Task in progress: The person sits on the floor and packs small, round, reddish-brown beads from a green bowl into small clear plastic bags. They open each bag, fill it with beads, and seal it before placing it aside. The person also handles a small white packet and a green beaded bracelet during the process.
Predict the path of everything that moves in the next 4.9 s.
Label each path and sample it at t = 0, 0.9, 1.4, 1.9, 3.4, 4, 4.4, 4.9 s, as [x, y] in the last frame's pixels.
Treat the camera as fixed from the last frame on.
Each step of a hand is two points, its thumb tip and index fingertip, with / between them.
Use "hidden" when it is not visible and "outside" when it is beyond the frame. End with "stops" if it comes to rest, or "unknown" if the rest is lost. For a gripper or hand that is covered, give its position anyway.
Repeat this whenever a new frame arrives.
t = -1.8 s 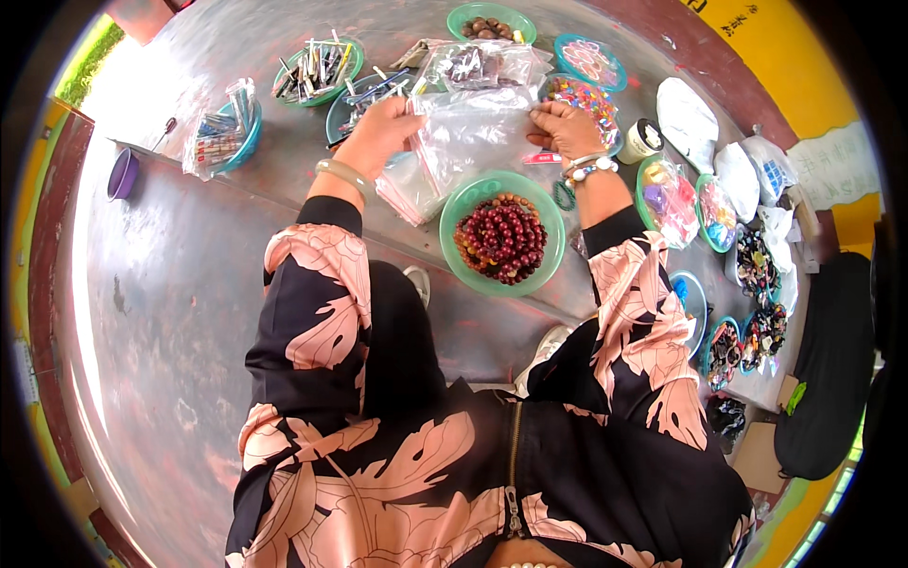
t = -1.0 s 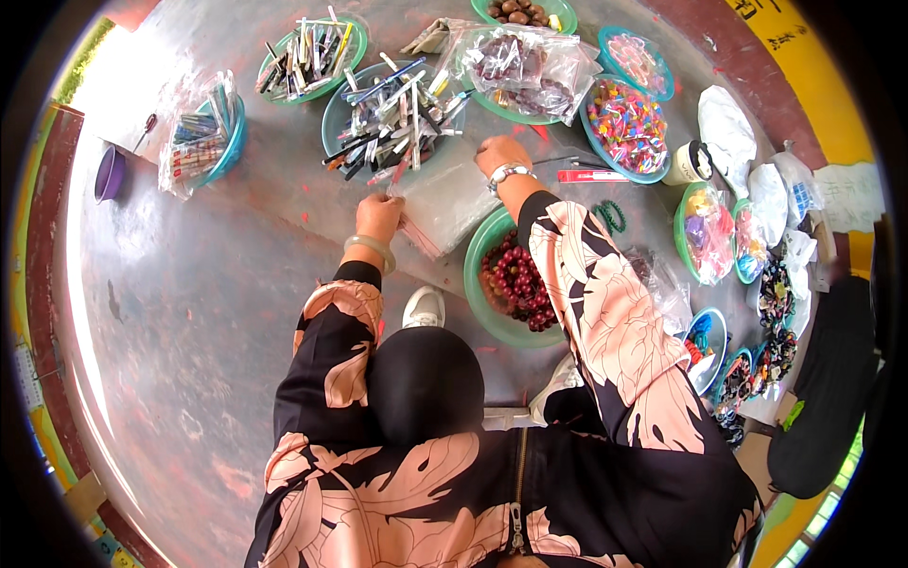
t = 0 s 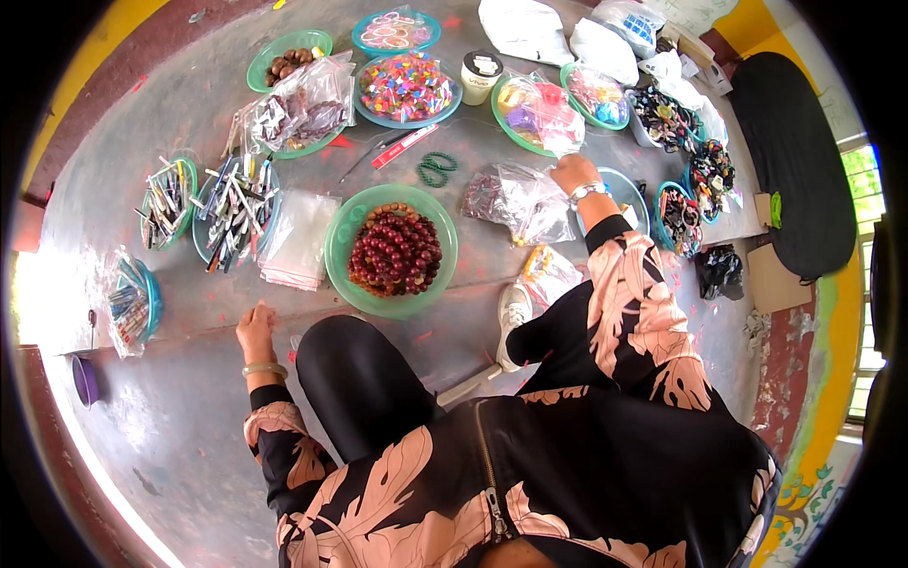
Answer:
small clear plastic bag: [528, 199] [505, 193] [427, 190] [388, 230] [379, 200] [414, 249] [433, 264] [403, 285]
small clear plastic bag: hidden hidden hidden hidden [501, 202] [503, 209] [447, 190] [411, 220]
dark red bead bracelet: hidden [488, 192] [420, 180] [388, 226] hidden hidden hidden hidden
dark red bead bracelet: hidden hidden hidden hidden hidden hidden [424, 185] [404, 218]
left hand: [261, 301]/[268, 310] [431, 178]/[465, 184] [391, 195]/[405, 165] [363, 201]/[372, 202] [331, 187]/[342, 189] [387, 193]/[394, 214] [406, 202]/[411, 212] [400, 217]/[396, 209]
right hand: [547, 166]/[555, 170] [561, 183]/[537, 176] [480, 173]/[457, 168] [406, 199]/[400, 195] [471, 143]/[476, 146] [490, 188]/[500, 179] [468, 171]/[463, 166] [433, 175]/[429, 175]

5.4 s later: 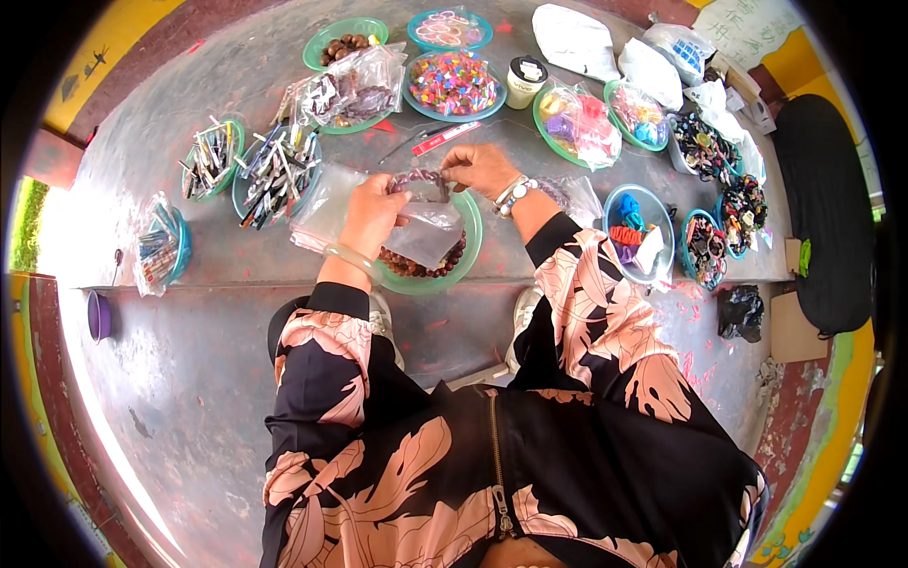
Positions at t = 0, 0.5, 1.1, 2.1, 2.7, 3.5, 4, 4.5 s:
small clear plastic bag: [423, 239] [410, 230] [396, 224] [403, 231] [400, 240] [424, 224] [428, 198] [427, 189]
small clear plastic bag: [424, 202] [416, 202] [413, 184] [428, 168] [436, 175] [429, 167] [429, 179] hidden
left hand: [409, 191]/[407, 186] [392, 196]/[388, 193] [377, 188]/[377, 186] [382, 162]/[389, 165] [380, 156]/[387, 168] [369, 143]/[381, 141] [369, 143]/[383, 139] [382, 149]/[388, 141]
right hand: [443, 175]/[442, 171] [434, 179]/[435, 173] [438, 169]/[436, 164] [466, 136]/[467, 135] [472, 128]/[474, 132] [457, 142]/[450, 147] [455, 143]/[441, 152] [445, 156]/[440, 148]

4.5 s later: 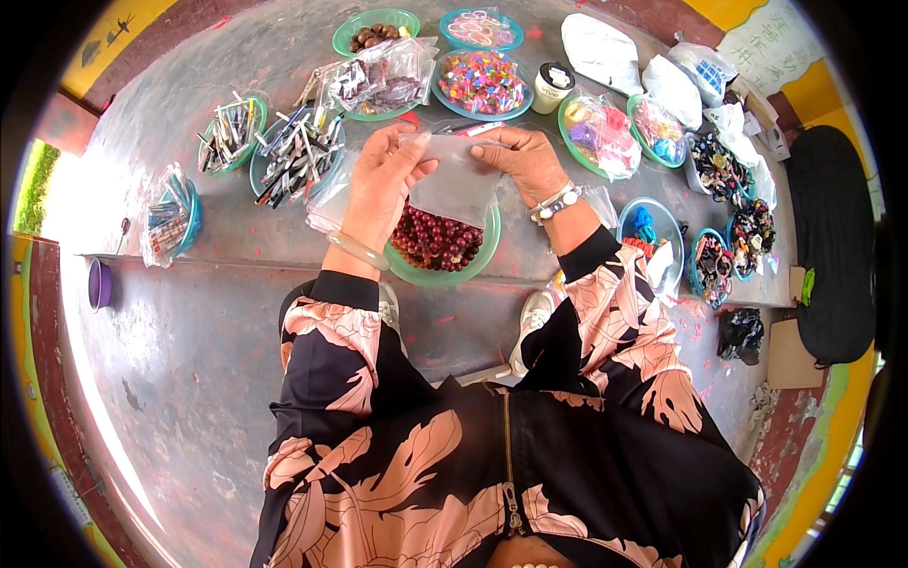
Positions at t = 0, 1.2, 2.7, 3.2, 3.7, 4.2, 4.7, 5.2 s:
small clear plastic bag: [454, 182] [491, 180] [449, 255] [412, 261] [411, 256] [435, 236] [449, 212] [443, 206]
small clear plastic bag: hidden [581, 217] [472, 206] [441, 219] [436, 202] [438, 197] [443, 191] hidden
dark red bead bracelet: hidden [565, 209] [470, 201] [442, 223] hidden hidden hidden hidden
left hand: [414, 137]/[420, 130] [464, 141]/[463, 140] [456, 188]/[452, 190] [423, 193]/[413, 207] [415, 183]/[408, 197] [417, 165]/[418, 187] [392, 138]/[416, 156] [387, 136]/[417, 157]
right hand: [475, 151]/[470, 142] [590, 180]/[592, 176] [493, 183]/[472, 182] [459, 197]/[460, 202] [464, 182]/[458, 189] [466, 184]/[461, 186] [472, 180]/[463, 176] [472, 187]/[465, 182]

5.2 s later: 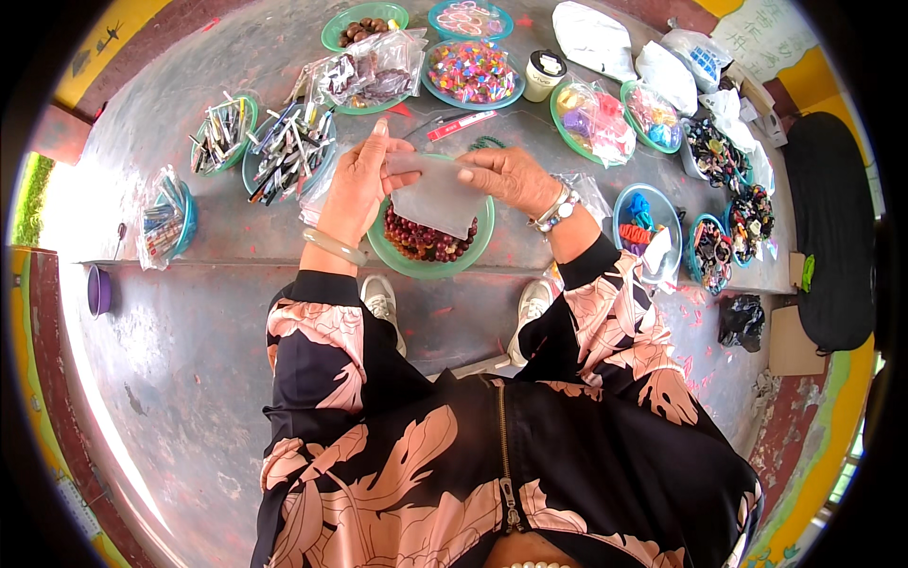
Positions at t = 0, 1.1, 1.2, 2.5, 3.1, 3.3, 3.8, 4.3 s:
small clear plastic bag: [434, 196] [444, 197] [445, 198] [436, 245] [394, 244] [396, 240] [403, 246] [403, 233]
small clear plastic bag: hidden [596, 206] [596, 206] [519, 179] [434, 217] [435, 211] [437, 213] [427, 192]
dark red bead bracelet: hidden [580, 198] [580, 198] [509, 172] [429, 206] [429, 204] [431, 209] hidden
left hand: [376, 127]/[407, 147] [408, 162]/[407, 156] [408, 162]/[407, 155] [442, 177]/[437, 172] [402, 196]/[399, 191] [399, 196]/[398, 189] [399, 188]/[400, 189] [394, 168]/[394, 172]
right hand: [463, 176]/[457, 170] [467, 173]/[459, 165] [469, 172]/[461, 164] [529, 181]/[512, 173] [420, 189]/[415, 190] [426, 183]/[422, 185] [444, 184]/[440, 183] [449, 169]/[445, 175]

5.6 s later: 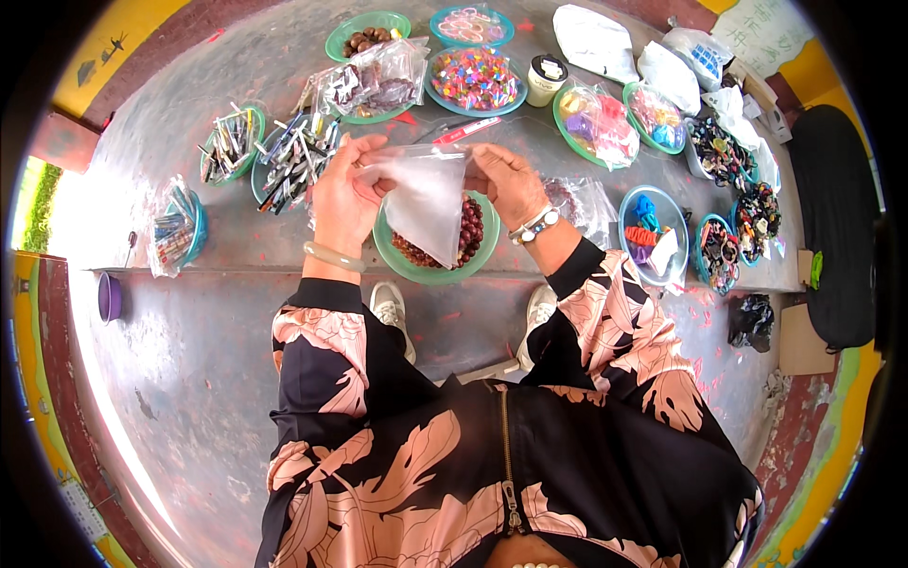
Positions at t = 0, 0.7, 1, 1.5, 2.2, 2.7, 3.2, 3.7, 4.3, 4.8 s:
small clear plastic bag: [428, 213] [426, 201] [429, 192] [428, 194] [430, 207] [411, 207] [318, 161] [340, 194] [334, 203] [334, 205]
small clear plastic bag: [423, 166] [445, 127] [424, 162] [423, 172] hidden hidden hidden hidden hidden hidden
left hand: [340, 144]/[376, 139] [334, 140]/[370, 131] [336, 140]/[370, 127] [340, 140]/[379, 133] [394, 147]/[420, 147] [419, 213]/[409, 197] [298, 177]/[299, 179] [326, 213]/[328, 221] [326, 220]/[328, 227] [328, 222]/[328, 236]
right hand: [479, 146]/[459, 150] [490, 141]/[475, 135] [470, 157]/[450, 161] [468, 160]/[448, 164] [452, 186]/[452, 175] [481, 151]/[473, 140] [379, 121]/[383, 122] [381, 163]/[385, 161] [354, 209]/[352, 181] [351, 208]/[350, 181]

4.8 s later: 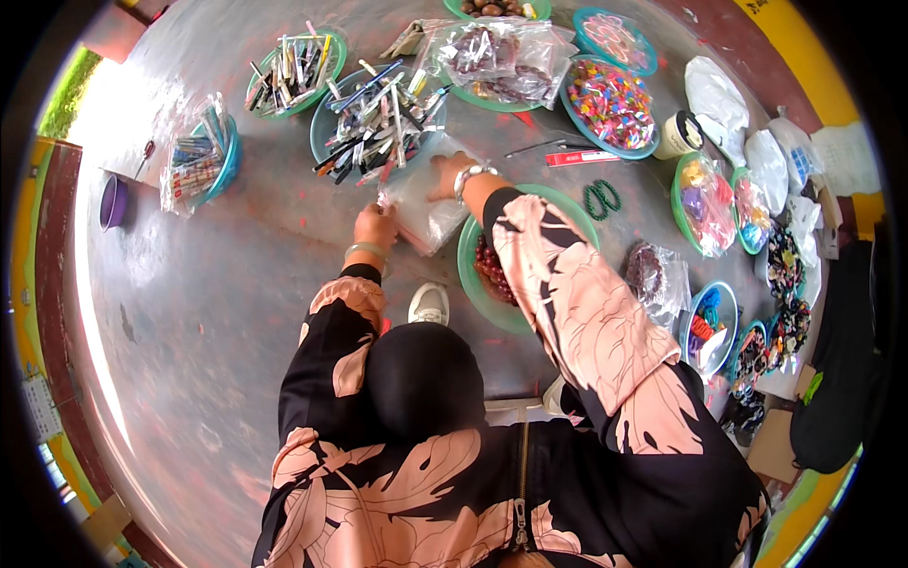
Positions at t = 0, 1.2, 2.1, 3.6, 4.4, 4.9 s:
small clear plastic bag: [423, 195] [439, 187] stops
small clear plastic bag: [655, 280] [651, 265] [578, 295] [598, 259] [600, 260] [565, 341]
dark red bead bracelet: [644, 270] [643, 260] [585, 283] hidden hidden hidden
bagged amber bracelet: [646, 363] [646, 363] [646, 363] [646, 363] [630, 328] [661, 322]
left hand: [398, 201]/[392, 215] [608, 216]/[598, 233] [585, 290]/[586, 254] [588, 217]/[593, 207] [593, 220]/[595, 209] [629, 274]/[617, 253]
right hand: [434, 197]/[439, 161] [626, 275]/[644, 260] [590, 290]/[585, 270] [650, 244]/[646, 232] [621, 329]/[626, 334] [683, 313]/[669, 294]

